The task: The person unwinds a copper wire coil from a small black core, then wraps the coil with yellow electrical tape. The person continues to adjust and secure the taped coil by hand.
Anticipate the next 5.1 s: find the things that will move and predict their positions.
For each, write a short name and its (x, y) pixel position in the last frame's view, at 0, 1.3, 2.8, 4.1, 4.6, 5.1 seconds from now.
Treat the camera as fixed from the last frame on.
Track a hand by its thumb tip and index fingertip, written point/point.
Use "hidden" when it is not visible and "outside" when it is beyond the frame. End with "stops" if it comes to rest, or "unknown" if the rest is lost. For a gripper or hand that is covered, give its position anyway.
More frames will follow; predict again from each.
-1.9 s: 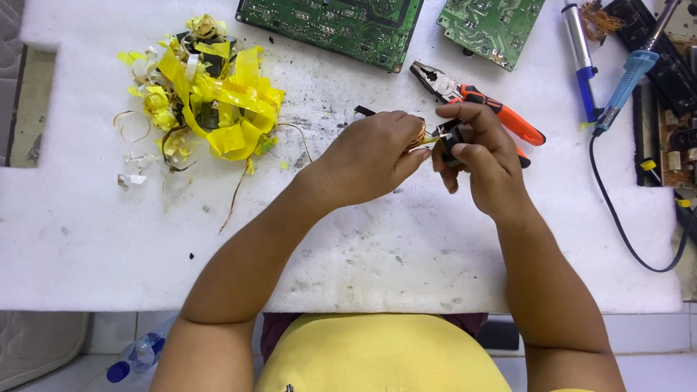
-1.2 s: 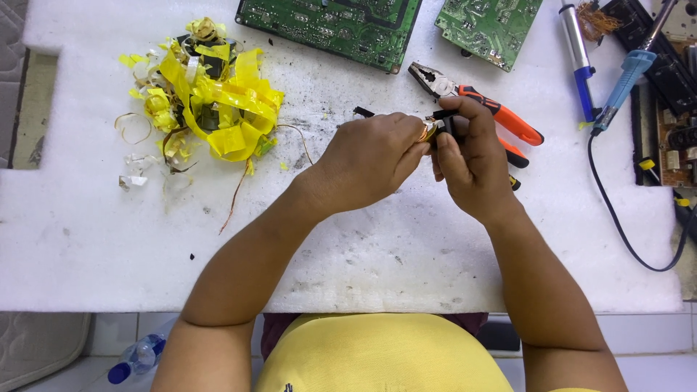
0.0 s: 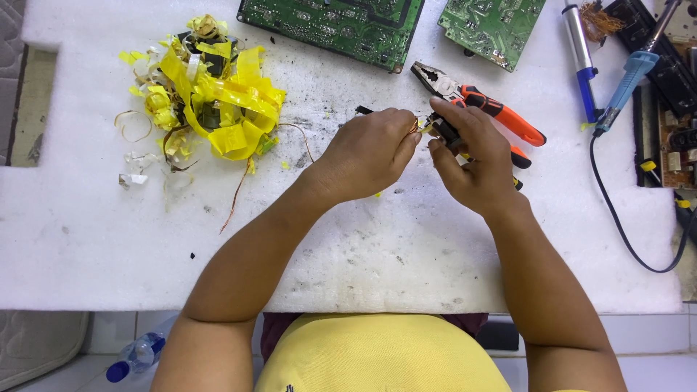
copper wire coil with yellow tape: (416, 127) (382, 100) (393, 104) (415, 153) (423, 155) (437, 119)
small black bobbin core: (446, 130) (528, 77) (416, 133) stops
left hand: (412, 133)/(412, 133) (385, 108)/(363, 126) (395, 106)/(390, 129) (409, 146)/(435, 155) (424, 140)/(435, 134) (438, 134)/(447, 115)
right hand: (436, 140)/(437, 103) (523, 80)/(541, 34) (517, 93)/(467, 107) (438, 144)/(417, 119) (438, 144)/(432, 117) (447, 116)/(451, 92)

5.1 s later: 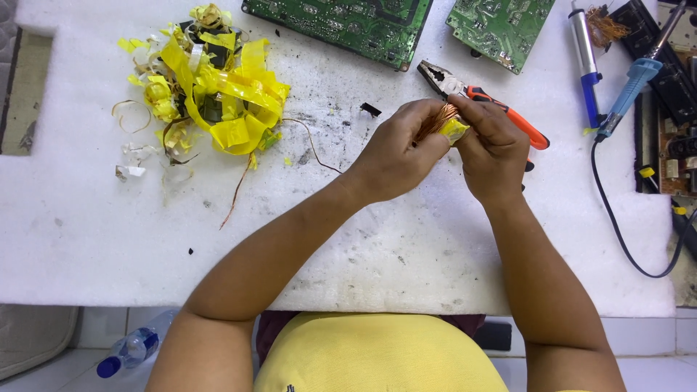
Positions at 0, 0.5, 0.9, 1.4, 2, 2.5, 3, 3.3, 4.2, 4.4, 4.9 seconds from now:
copper wire coil with yellow tape: (444, 121) (452, 124) (430, 143) (442, 148) (443, 134) (419, 86) (215, 9) (351, 68) (408, 91) (404, 85) (401, 85)
left hand: (446, 136)/(455, 117) (438, 126)/(453, 97) (426, 129)/(437, 113) (439, 139)/(464, 101) (444, 128)/(457, 104) (419, 72)/(416, 35) outside/(215, 9) (331, 48)/(336, 20) (400, 104)/(412, 73) (401, 105)/(421, 76) (409, 110)/(430, 85)
right hand: (454, 118)/(459, 94) (454, 120)/(461, 100) (438, 132)/(457, 101) (460, 123)/(469, 115) (444, 132)/(458, 100) (440, 94)/(452, 56) (394, 122)/(407, 134) (397, 105)/(399, 105) (401, 111)/(404, 104) (410, 109)/(422, 107) (432, 100)/(422, 93)

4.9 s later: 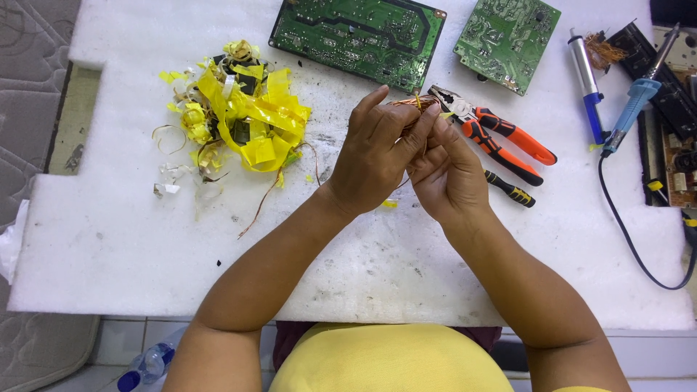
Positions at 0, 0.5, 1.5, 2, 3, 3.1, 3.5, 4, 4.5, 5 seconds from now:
copper wire coil with yellow tape: (416, 108) (428, 115) (430, 118) (424, 110) (409, 152) (403, 141) (405, 132) (416, 138) (411, 135) (408, 119)
left hand: (424, 131)/(443, 108) (427, 137)/(419, 101) (433, 145)/(425, 111) (420, 133)/(429, 113) (409, 141)/(411, 127) (403, 126)/(403, 113) (397, 115)/(404, 105) (402, 121)/(409, 113) (400, 119)/(406, 111) (396, 111)/(397, 100)
right hand: (445, 121)/(435, 115) (447, 117)/(439, 103) (442, 119)/(440, 102) (430, 119)/(433, 106) (412, 140)/(411, 143) (406, 146)/(404, 149) (406, 145)/(400, 143) (410, 137)/(409, 142) (416, 126)/(418, 120) (408, 133)/(401, 121)

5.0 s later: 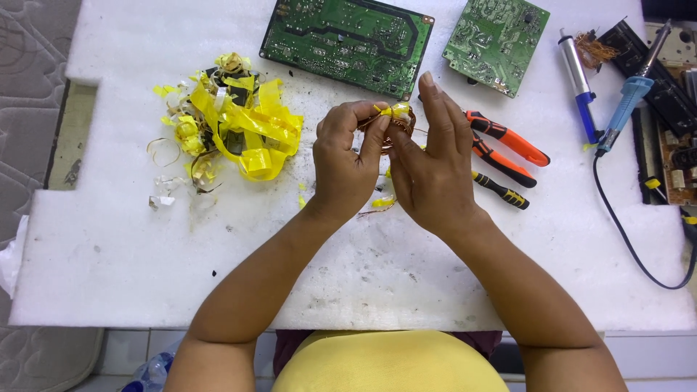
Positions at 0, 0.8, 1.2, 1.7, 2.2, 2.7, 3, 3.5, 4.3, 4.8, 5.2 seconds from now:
copper wire coil with yellow tape: (394, 126) (402, 118) (409, 121) (376, 96) (392, 122) (325, 85) (324, 90) (354, 117) (367, 127) (405, 189) (364, 114)
crumpled yellow-green tape piece: (391, 209) (391, 209) (391, 209) (391, 209) (391, 209) (343, 111) (323, 107) stops
left hand: (382, 119)/(382, 108) (399, 129)/(397, 119) (406, 134)/(405, 122) (379, 115)/(378, 109) (390, 125)/(386, 118) (323, 82)/(316, 75) (319, 80)/(311, 71) (349, 105)/(353, 85) (376, 124)/(373, 106) (405, 191)/(411, 166) (360, 108)/(356, 88)
right hand: (395, 140)/(388, 128) (394, 132)/(390, 129) (420, 138)/(412, 119) (429, 143)/(432, 141) (404, 139)/(398, 127) (423, 164)/(427, 184) (497, 152)/(463, 142) (579, 133)/(551, 132) (498, 286)/(468, 270) (520, 73)/(509, 86) (449, 152)/(451, 163)

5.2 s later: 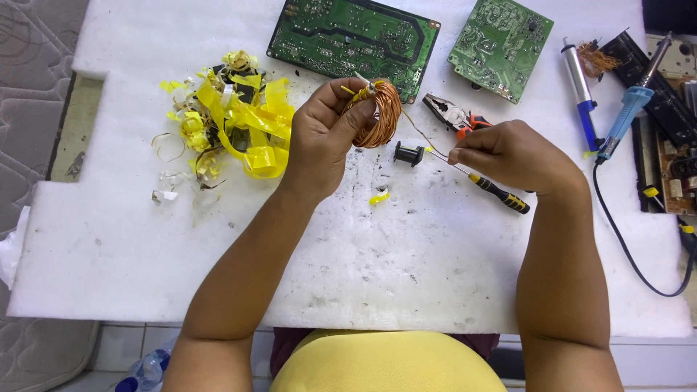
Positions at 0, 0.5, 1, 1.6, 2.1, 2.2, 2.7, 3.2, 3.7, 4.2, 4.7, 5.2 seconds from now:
copper wire coil with yellow tape: (374, 113) (388, 121) (393, 124) (403, 123) (399, 116) (402, 116) (389, 111) (380, 106) (323, 63) (390, 107) (371, 86) (416, 133)
left hand: (370, 107)/(367, 87) (389, 119)/(380, 101) (391, 119)/(384, 107) (411, 135)/(400, 114) (404, 128)/(398, 104) (407, 130)/(401, 103) (381, 109)/(383, 91) (371, 108)/(369, 89) (307, 66)/(300, 59) (372, 109)/(372, 98) (361, 96)/(358, 84) (406, 140)/(403, 122)
right hand: (455, 153)/(456, 165) (406, 135)/(432, 101) (402, 123)/(396, 124) (408, 122)/(415, 129) (406, 129)/(408, 125) (409, 128)/(412, 121) (403, 153)/(402, 157) (412, 147)/(398, 147) (383, 184)/(376, 196) (445, 118)/(433, 127) (417, 156)/(421, 97) (416, 143)/(420, 103)

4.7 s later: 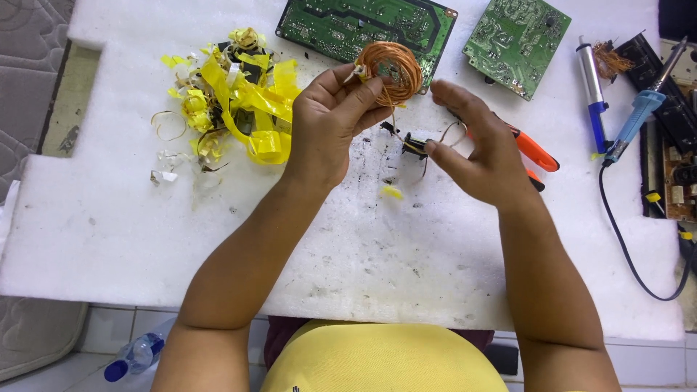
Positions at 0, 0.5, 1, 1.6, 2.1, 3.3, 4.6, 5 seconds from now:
copper wire coil with yellow tape: (388, 73) (429, 125) (441, 127) (430, 138) (442, 119) (436, 111) (411, 133) (421, 143)
left hand: (378, 83)/(374, 71) (421, 131)/(418, 113) (422, 130)/(429, 108) (394, 99)/(392, 94) (374, 86)/(372, 71) (440, 137)/(424, 103) (406, 131)/(413, 97) (419, 142)/(422, 115)
right hand: (430, 149)/(439, 88) (428, 136)/(435, 95) (448, 118)/(435, 107) (445, 129)/(427, 121) (451, 108)/(444, 99) (444, 107)/(439, 99) (476, 110)/(469, 108) (437, 116)/(429, 115)

